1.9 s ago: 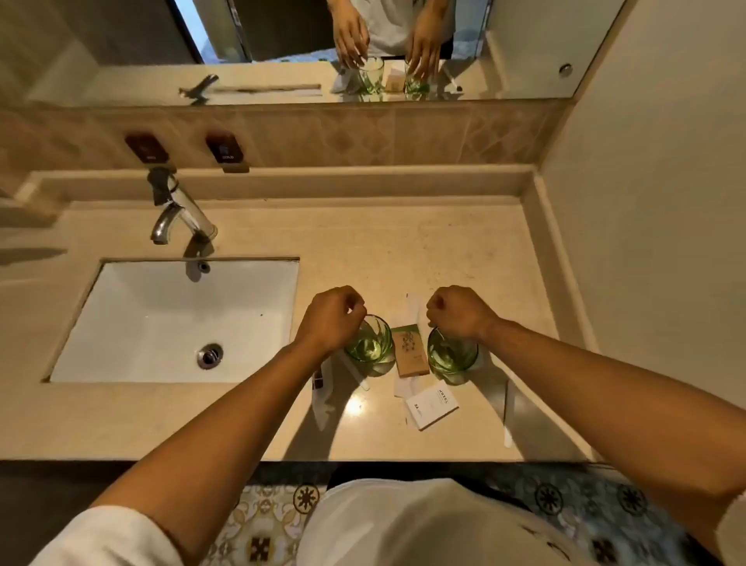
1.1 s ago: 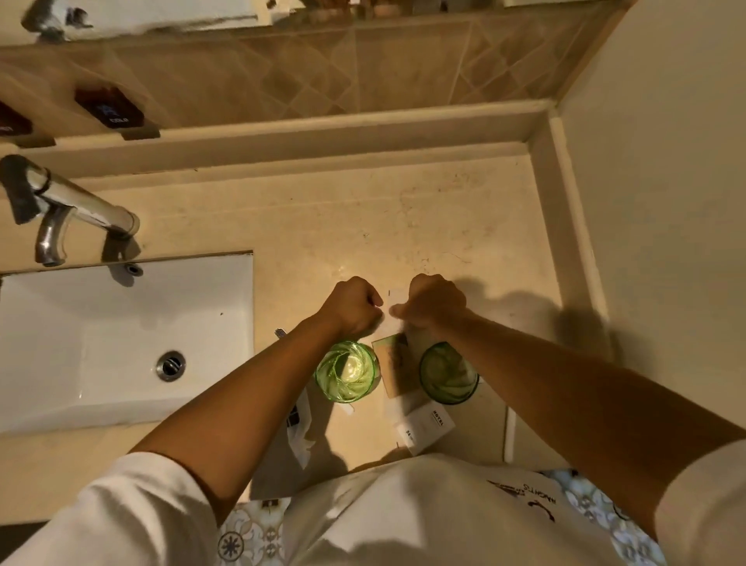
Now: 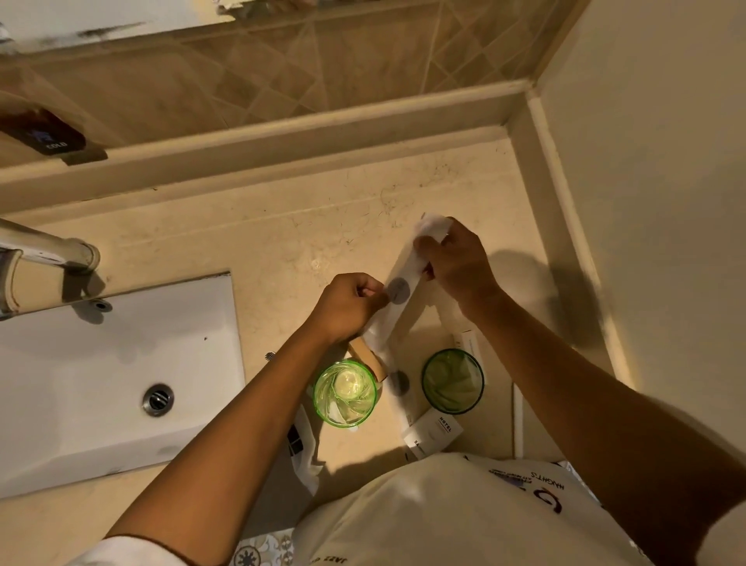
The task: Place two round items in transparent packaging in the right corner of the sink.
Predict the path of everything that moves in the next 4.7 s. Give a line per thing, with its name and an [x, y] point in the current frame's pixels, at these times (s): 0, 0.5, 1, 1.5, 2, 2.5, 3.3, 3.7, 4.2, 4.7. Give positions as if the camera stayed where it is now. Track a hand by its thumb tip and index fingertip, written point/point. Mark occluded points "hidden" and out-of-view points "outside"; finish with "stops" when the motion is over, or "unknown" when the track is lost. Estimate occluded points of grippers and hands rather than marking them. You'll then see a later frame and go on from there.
long translucent packet with round gray label: [400, 289] [408, 250] [447, 230] [490, 202] [491, 187] [494, 186] [510, 174] stops
left hand: [384, 295]/[385, 299] [369, 259]/[370, 256] [433, 217]/[432, 217] [475, 186]/[467, 193] [475, 167]/[468, 169] [473, 195]/[475, 181] [488, 191]/[489, 168] [467, 199]/[461, 187] [386, 295]/[382, 290] [377, 321]/[368, 326]
right hand: [418, 235]/[423, 224] [458, 236]/[459, 230] [476, 260]/[479, 241] [495, 238]/[509, 225] [500, 231]/[511, 219] [476, 245]/[490, 223] [481, 238]/[495, 219] [473, 246]/[480, 225] [417, 306]/[403, 297] [388, 336]/[383, 313]

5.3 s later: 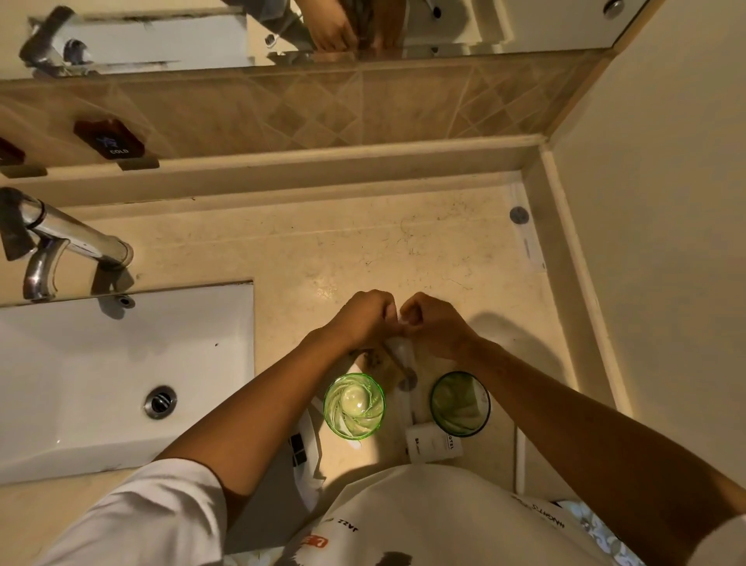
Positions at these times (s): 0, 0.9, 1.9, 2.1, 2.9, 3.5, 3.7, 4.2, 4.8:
long translucent packet with round gray label: [406, 378] [411, 268] [441, 256] [439, 248] [481, 219] [483, 221] stops
left hand: [396, 328]/[386, 328] [396, 258]/[395, 263] [429, 245]/[436, 250] [434, 234]/[437, 239] [473, 206]/[467, 212] [478, 223]/[478, 211] [482, 228]/[483, 208] [484, 230]/[482, 208] [459, 250]/[445, 246]
right hand: [399, 327]/[405, 318] [424, 284]/[416, 297] [465, 287]/[474, 263] [476, 281]/[476, 263] [477, 266]/[493, 253] [470, 268]/[485, 248] [470, 268]/[486, 249] [471, 270]/[489, 249] [481, 299]/[480, 285]

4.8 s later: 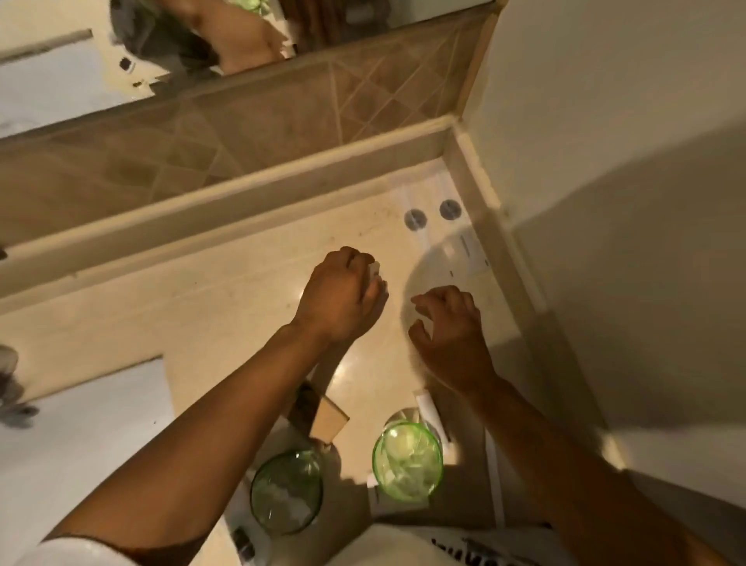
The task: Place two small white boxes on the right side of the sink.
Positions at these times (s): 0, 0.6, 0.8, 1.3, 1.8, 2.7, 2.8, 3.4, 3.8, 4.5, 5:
small white hotel box: [432, 419] [432, 419] [432, 419] [413, 389] [378, 322] [368, 237] [369, 225] [362, 203] stops
left hand: [378, 278]/[368, 271] [313, 395]/[321, 398] [309, 413]/[315, 417] [356, 388]/[360, 370] [358, 330]/[358, 326] [366, 246]/[357, 245] [362, 237]/[357, 244] [358, 213]/[357, 207] [355, 208]/[356, 215] [357, 399]/[347, 398] [352, 493]/[360, 519]
right hand: [418, 324]/[416, 305] [412, 387]/[399, 375] [410, 392]/[407, 385] [408, 366]/[399, 353] [400, 308]/[398, 290] [382, 241]/[383, 214] [386, 229]/[383, 204] [379, 204]/[375, 191] [380, 199]/[378, 184] [365, 387]/[363, 383] [444, 432]/[432, 427]

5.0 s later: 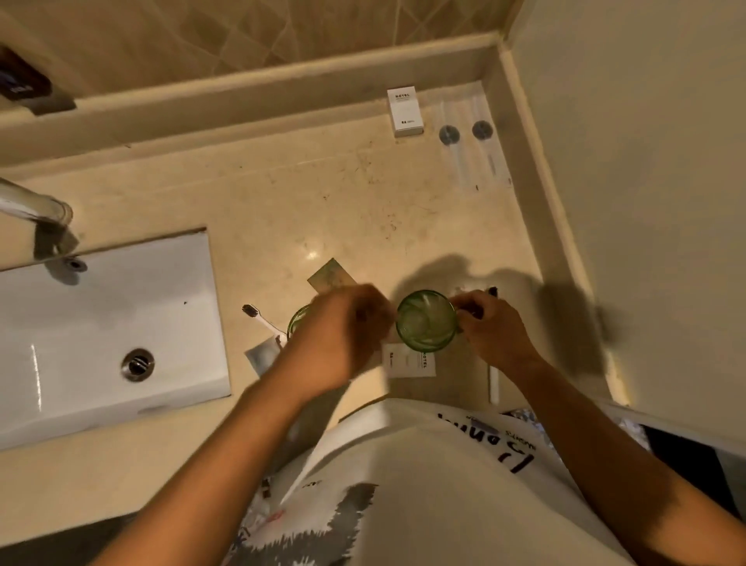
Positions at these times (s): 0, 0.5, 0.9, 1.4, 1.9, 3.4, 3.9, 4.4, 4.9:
small white hotel box: [409, 359] [401, 365] [407, 382] [409, 347] [382, 246] [379, 120] [376, 111] [377, 106] [378, 115]
left hand: [388, 309]/[393, 329] [383, 390]/[392, 372] [368, 386]/[376, 373] [384, 369]/[388, 348] [373, 263]/[367, 255] [377, 141]/[376, 122] [377, 135]/[374, 115] [380, 142]/[360, 97] [341, 192]/[347, 186]
right hand: [457, 310]/[448, 306] [429, 369]/[431, 350] [431, 377]/[427, 377] [437, 322]/[430, 314] [401, 242]/[412, 227] [402, 120]/[406, 107] [400, 124]/[406, 108] [400, 125]/[419, 99] [397, 203]/[404, 180]

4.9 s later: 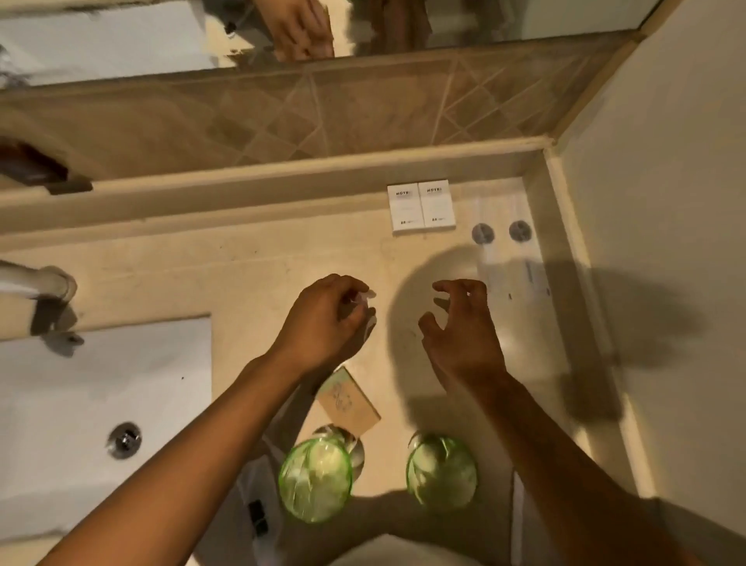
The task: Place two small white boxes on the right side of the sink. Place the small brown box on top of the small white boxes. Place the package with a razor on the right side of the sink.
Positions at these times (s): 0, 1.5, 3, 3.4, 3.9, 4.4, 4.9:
small brown box with green end: [347, 403] [378, 312] [422, 194] stops
left hand: [359, 306]/[366, 297] [350, 340]/[347, 297] [402, 210]/[390, 183] [386, 249]/[388, 234] [371, 357]/[382, 354] [415, 503]/[426, 492] outside
right hand: [420, 318]/[430, 291] [399, 324]/[413, 281] [431, 207]/[448, 174] [435, 240]/[451, 209] [456, 373]/[451, 347] [489, 462]/[479, 439] [336, 555]/[338, 529]

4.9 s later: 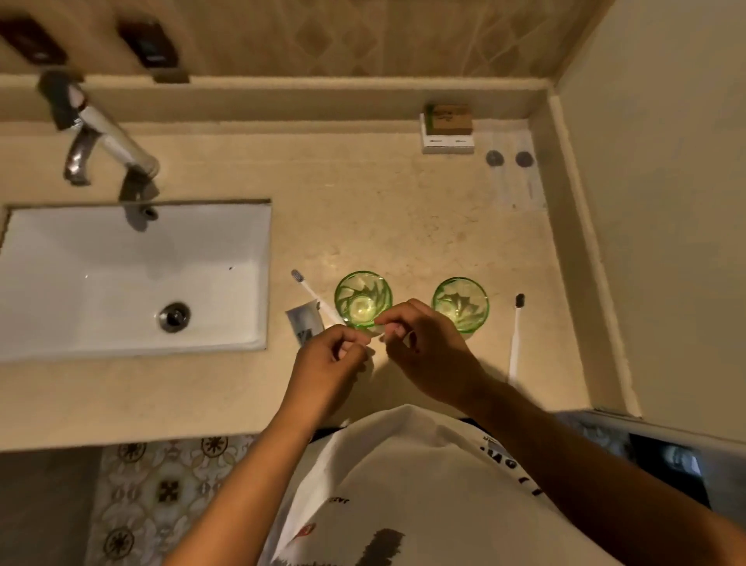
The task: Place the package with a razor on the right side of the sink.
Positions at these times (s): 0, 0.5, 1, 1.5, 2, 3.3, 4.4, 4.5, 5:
razor package with dark label: [307, 327] [307, 327] [310, 343] [284, 357] [307, 276] [394, 159] [396, 141] [397, 140] [396, 133]
left hand: [358, 347]/[370, 344] [289, 395]/[293, 385] [310, 388]/[306, 375] [275, 341]/[289, 345] [304, 256]/[303, 266] [387, 154]/[383, 155] [384, 159]/[381, 149] stops
right hand: [387, 327]/[386, 319] [329, 379]/[319, 350] [308, 354]/[323, 341] [286, 355]/[292, 348] [307, 276]/[311, 285] [397, 161]/[397, 166] [404, 146]/[407, 129] [403, 144]/[405, 128] [400, 153]/[403, 137]

